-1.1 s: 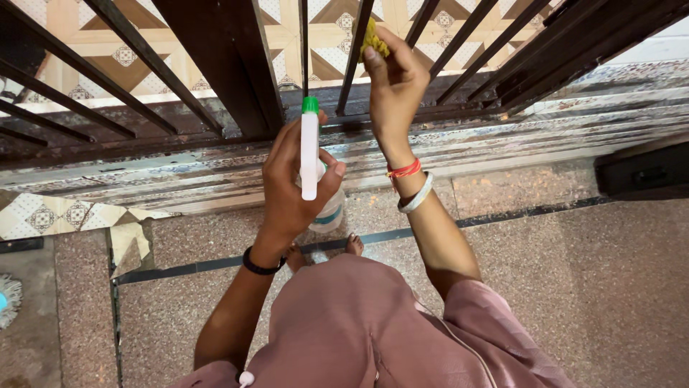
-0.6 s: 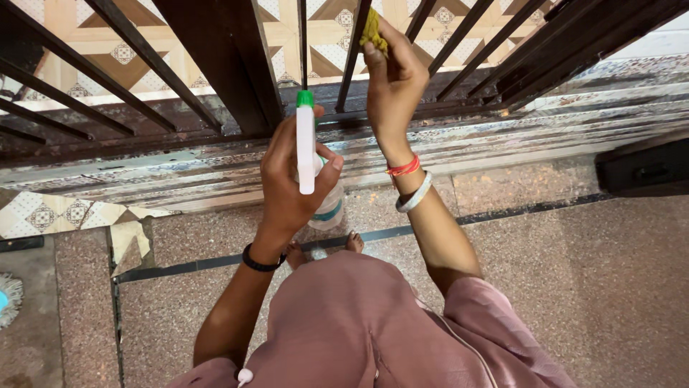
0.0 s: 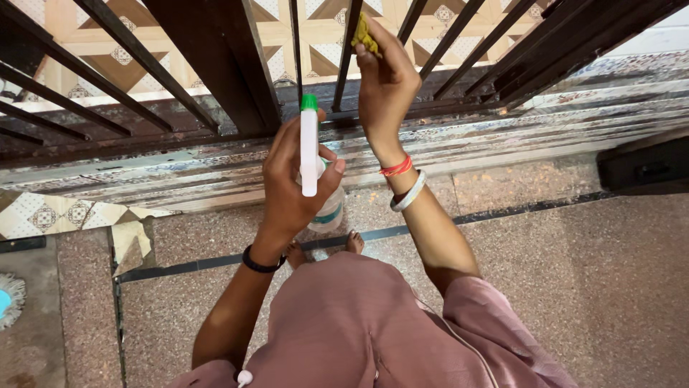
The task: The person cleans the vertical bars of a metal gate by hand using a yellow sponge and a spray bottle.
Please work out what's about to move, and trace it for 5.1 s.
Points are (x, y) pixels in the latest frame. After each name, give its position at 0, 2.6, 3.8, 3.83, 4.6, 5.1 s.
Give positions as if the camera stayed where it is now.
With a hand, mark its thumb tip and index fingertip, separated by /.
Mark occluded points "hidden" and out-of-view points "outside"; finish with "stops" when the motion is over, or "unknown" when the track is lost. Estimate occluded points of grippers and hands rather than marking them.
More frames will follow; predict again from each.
yellow sponge: (365, 37) hidden (345, 23) (346, 20) (354, 34) (355, 26)
left hand: (341, 161)/(322, 112) (336, 166)/(315, 114) stops
right hand: (362, 39)/(370, 12) (357, 9)/(355, 2) (358, 27)/(352, 13) (362, 21)/(355, 7) (348, 41)/(350, 26) (351, 37)/(352, 21)

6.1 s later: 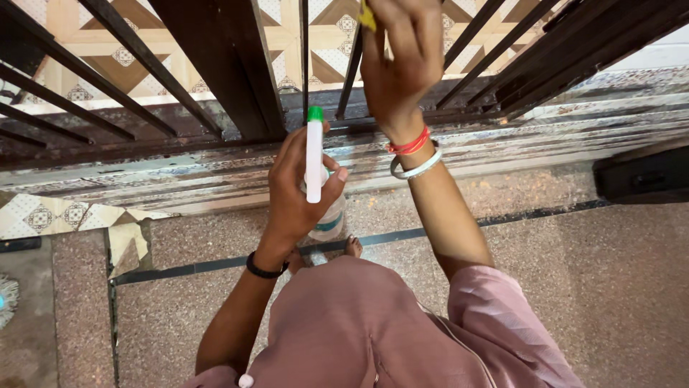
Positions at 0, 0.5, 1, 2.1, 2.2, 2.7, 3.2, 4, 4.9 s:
clear spray bottle with white head and green nozzle: (320, 182) (321, 185) (320, 184) (319, 190) (321, 189) (320, 190) (321, 188) (305, 102) (329, 159)
yellow sponge: (367, 15) (370, 10) (358, 45) (356, 70) (366, 35) (356, 77) (354, 87) (365, 30) (383, 14)
left hand: (344, 173)/(325, 124) (347, 176)/(328, 129) (346, 174)/(327, 129) (345, 180)/(326, 136) (344, 178)/(326, 135) (345, 178)/(327, 134) (346, 178)/(327, 135) (338, 102)/(307, 41) (344, 160)/(332, 97)
right hand: (375, 22)/(375, 5) (380, 33)/(380, 10) (367, 58)/(365, 39) (361, 69)/(359, 54) (367, 48)/(370, 35) (364, 78)/(361, 62) (364, 85)/(359, 71) (373, 47)/(371, 31) (377, 25)/(387, 0)

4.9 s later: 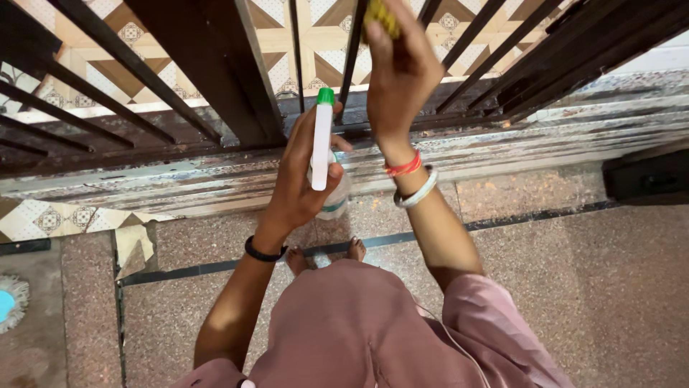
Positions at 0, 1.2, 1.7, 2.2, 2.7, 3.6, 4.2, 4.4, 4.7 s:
clear spray bottle with white head and green nozzle: (326, 164) (336, 183) (331, 181) (332, 182) (328, 183) (327, 186) (325, 190) stops
yellow sponge: (380, 16) (376, 16) (366, 45) (361, 59) (361, 65) (355, 100) (359, 91) (359, 85) (357, 91)
left hand: (340, 166)/(329, 102) (362, 183)/(344, 131) (356, 181)/(337, 133) (357, 181)/(339, 134) (352, 180)/(331, 134) (349, 183)/(329, 138) (349, 187)/(330, 145) stops
right hand: (374, 28)/(384, 2) (370, 29)/(383, 5) (362, 61)/(373, 35) (361, 70)/(370, 45) (360, 77)/(370, 52) (358, 99)/(358, 79) (359, 95)/(361, 72) stops

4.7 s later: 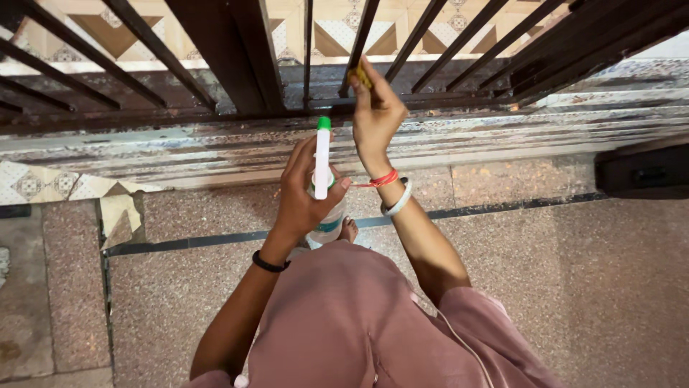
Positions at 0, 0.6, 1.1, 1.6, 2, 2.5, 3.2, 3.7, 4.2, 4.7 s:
yellow sponge: (360, 75) (358, 69) (359, 71) (364, 51) (364, 46) (374, 5) (371, 48) (348, 89) (342, 101) (346, 100)
right hand: (357, 79)/(365, 56) (356, 79)/(363, 54) (359, 83)/(365, 58) (362, 58)/(371, 35) (364, 50)/(370, 36) (369, 20)/(380, 7) (358, 57)/(372, 55) (344, 96)/(351, 85) (341, 109)/(345, 100) (359, 113)/(356, 84)

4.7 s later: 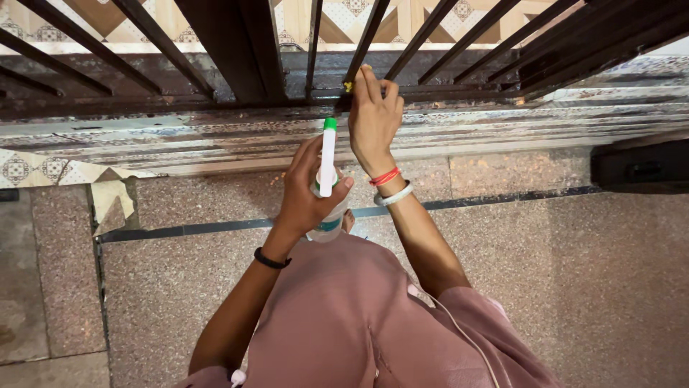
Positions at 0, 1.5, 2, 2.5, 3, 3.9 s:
yellow sponge: (349, 85) (351, 73) (360, 77) hidden hidden (357, 75)
left hand: (349, 180)/(330, 135) (360, 186)/(344, 141) (360, 186)/(343, 143) (356, 184)/(340, 140) (354, 184)/(338, 140) (350, 183)/(332, 140)
right hand: (362, 100)/(360, 68) (360, 84)/(357, 62) (373, 90)/(365, 64) (363, 89)/(357, 62) (364, 92)/(359, 66) (370, 92)/(362, 68)

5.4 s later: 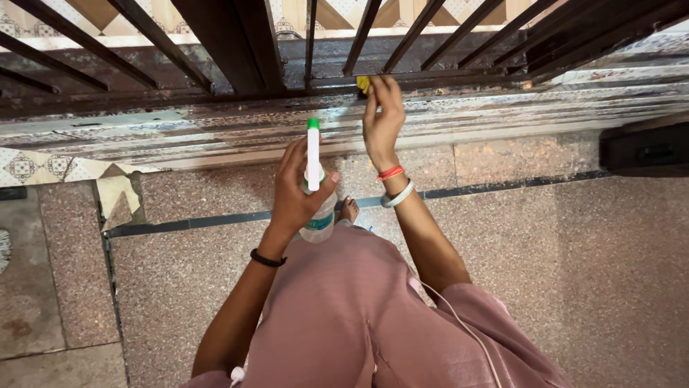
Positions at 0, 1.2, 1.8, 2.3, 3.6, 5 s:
yellow sponge: (363, 83) (368, 83) hidden hidden (323, 87) (337, 79)
right hand: (369, 86)/(372, 75) (370, 91)/(367, 81) (344, 95)/(338, 83) (324, 113)/(316, 83) (340, 110)/(333, 84) (350, 94)/(346, 81)

